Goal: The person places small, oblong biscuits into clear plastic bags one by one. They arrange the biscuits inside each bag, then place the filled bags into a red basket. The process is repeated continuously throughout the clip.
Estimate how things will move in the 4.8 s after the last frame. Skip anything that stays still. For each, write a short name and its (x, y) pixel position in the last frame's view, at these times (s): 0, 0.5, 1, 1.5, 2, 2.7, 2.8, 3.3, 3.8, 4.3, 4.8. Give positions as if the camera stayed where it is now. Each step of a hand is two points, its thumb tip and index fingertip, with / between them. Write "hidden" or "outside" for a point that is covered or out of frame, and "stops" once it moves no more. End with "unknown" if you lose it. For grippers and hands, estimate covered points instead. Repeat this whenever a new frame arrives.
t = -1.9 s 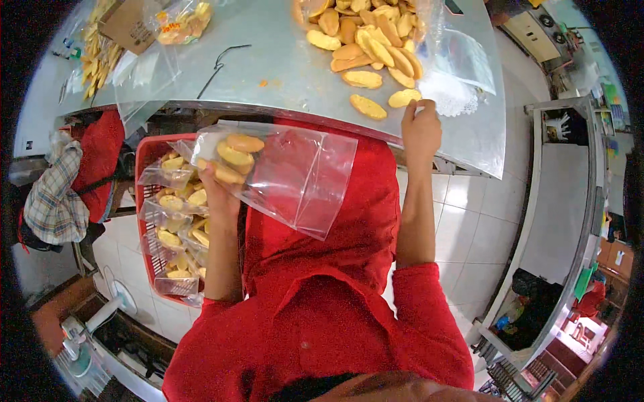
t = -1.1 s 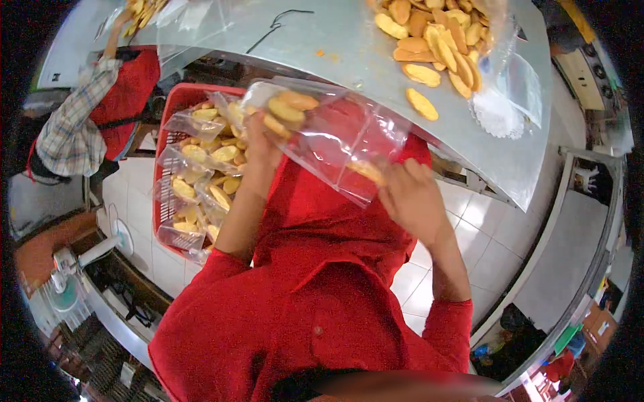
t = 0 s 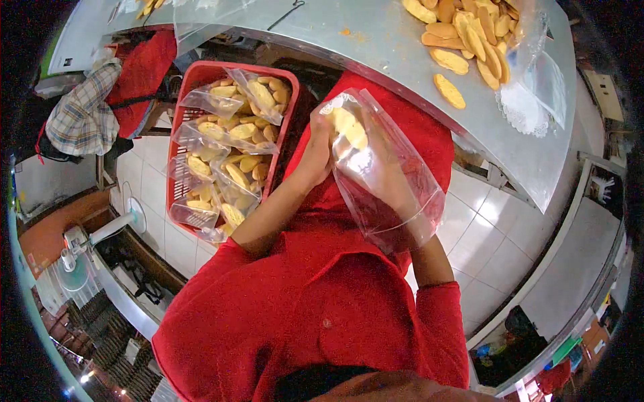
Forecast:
clear plastic bag of biscuits: (380, 169) (379, 169) (379, 168) (377, 169) (376, 171) (372, 170) (373, 170) (365, 170) (361, 166) (335, 137) (340, 137)
oblong yellow biscuit: (349, 128) (349, 128) (357, 120) (348, 121) (349, 125) (323, 122) (321, 123) (312, 125) (305, 122) (256, 106) (265, 108)
oblong yellow biscuit: (449, 90) (449, 90) (449, 90) (449, 90) (449, 90) (449, 90) (449, 90) (449, 90) (449, 90) (449, 90) (470, 115)
left hand: (320, 112)/(342, 108) (317, 111)/(335, 103) (319, 112)/(331, 105) (332, 120)/(334, 108) (337, 126)/(328, 112) (341, 126)/(319, 103) (342, 128)/(316, 103) (333, 132)/(306, 107) (326, 125)/(299, 104) (274, 102)/(267, 98) (285, 103)/(280, 100)
right hand: (342, 160)/(361, 114) (360, 150)/(367, 122) (354, 151)/(360, 125) (354, 153)/(349, 137) (361, 143)/(363, 121) (350, 153)/(345, 132) (345, 154)/(340, 133) (333, 140)/(334, 112) (323, 134)/(327, 103) (445, 137)/(436, 131) (482, 115)/(480, 109)

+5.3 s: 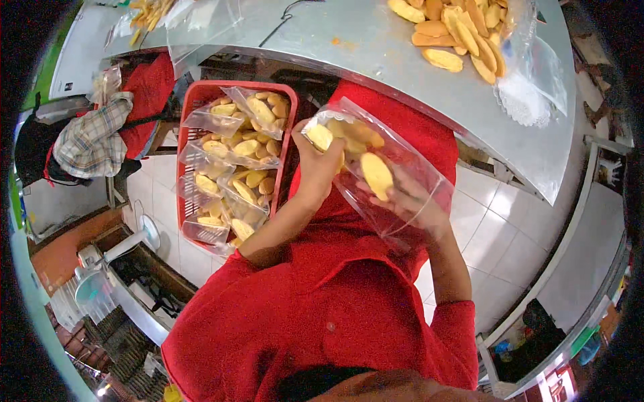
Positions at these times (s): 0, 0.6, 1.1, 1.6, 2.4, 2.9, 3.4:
clear plastic bag of biscuits: (377, 171) (380, 183) (377, 180) (374, 179) (363, 169) (336, 141) (347, 152)
oblong yellow biscuit: (320, 137) (327, 152) hidden hidden hidden hidden hidden
oblong yellow biscuit: (377, 175) (350, 142) (335, 147) (317, 141) (297, 130) hidden hidden
left hand: (340, 138)/(314, 121) (350, 155)/(320, 132) (339, 147)/(327, 126) (331, 145)/(316, 127) (311, 135)/(293, 117) (274, 118)/(268, 111) (287, 130)/(274, 122)
right hand: (386, 187)/(377, 158) (364, 160)/(359, 141) (352, 164)/(347, 136) (337, 161)/(328, 140) (354, 155)/(351, 153) (386, 189)/(369, 174) (481, 60)/(490, 51)

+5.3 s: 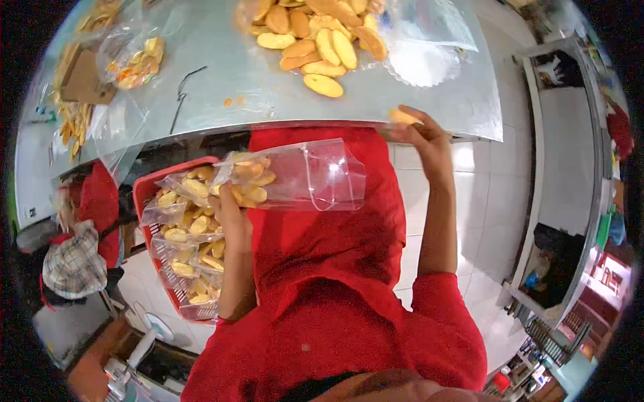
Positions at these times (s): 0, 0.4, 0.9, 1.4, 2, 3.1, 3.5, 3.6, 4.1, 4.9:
clear plastic bag of biscuits: (290, 177) (300, 182) (330, 210) (332, 207) (319, 210) (284, 193) (287, 190) (287, 190) (281, 178) (320, 204)
oblong yellow biscuit: (406, 118) (365, 196) (311, 170) (309, 167) hidden hidden hidden hidden hidden hidden
oblong yellow biscuit: hidden hidden hidden hidden hidden hidden hidden (370, 32) (351, 181) (296, 194)
left hand: (223, 183)/(221, 180) (238, 184)/(226, 181) (289, 196)/(268, 178) (278, 190)/(272, 182) (295, 196)/(262, 178) (231, 195)/(214, 189) (235, 192)/(216, 187) (236, 192)/(218, 187) (233, 184)/(217, 182) (296, 201)/(255, 180)
right hand: (408, 118)/(404, 107) (372, 202)/(362, 176) (306, 205)/(304, 196) (310, 200)/(305, 189) (297, 209)/(286, 204) (362, 53)/(369, 52) (363, 28)/(373, 27) (370, 24)/(372, 24) (359, 175)/(340, 160) (310, 196)/(293, 191)

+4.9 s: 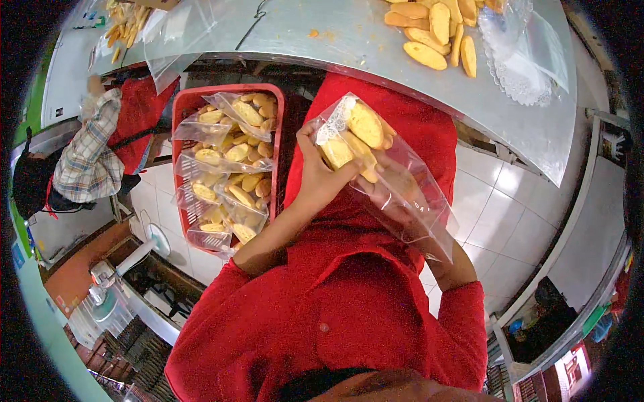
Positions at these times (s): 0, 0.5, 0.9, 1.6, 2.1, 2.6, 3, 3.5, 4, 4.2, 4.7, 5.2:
clear plastic bag of biscuits: (382, 173) (379, 182) (383, 190) (381, 193) (386, 195) (385, 200) (386, 204) (389, 209) (382, 207) (379, 206) (432, 199) (485, 216)
left hand: (358, 161)/(319, 124) (341, 138)/(330, 125) (352, 157)/(335, 125) (348, 152)/(338, 134) (346, 160)/(338, 136) (346, 167)/(336, 140) (350, 179)/(336, 123) (349, 184)/(343, 125) (336, 156)/(342, 126) (334, 137)/(347, 120) (309, 143)/(325, 133) (310, 154)/(309, 149)
right hand: (377, 161)/(356, 149) (360, 160)/(348, 149) (364, 161)/(351, 151) (367, 171)/(354, 153) (371, 180)/(358, 163) (379, 174)/(357, 163) (379, 177)/(360, 170) (388, 181)/(370, 180) (366, 206)/(358, 175) (369, 197)/(360, 177) (420, 190)/(434, 154) (517, 201)/(516, 178)

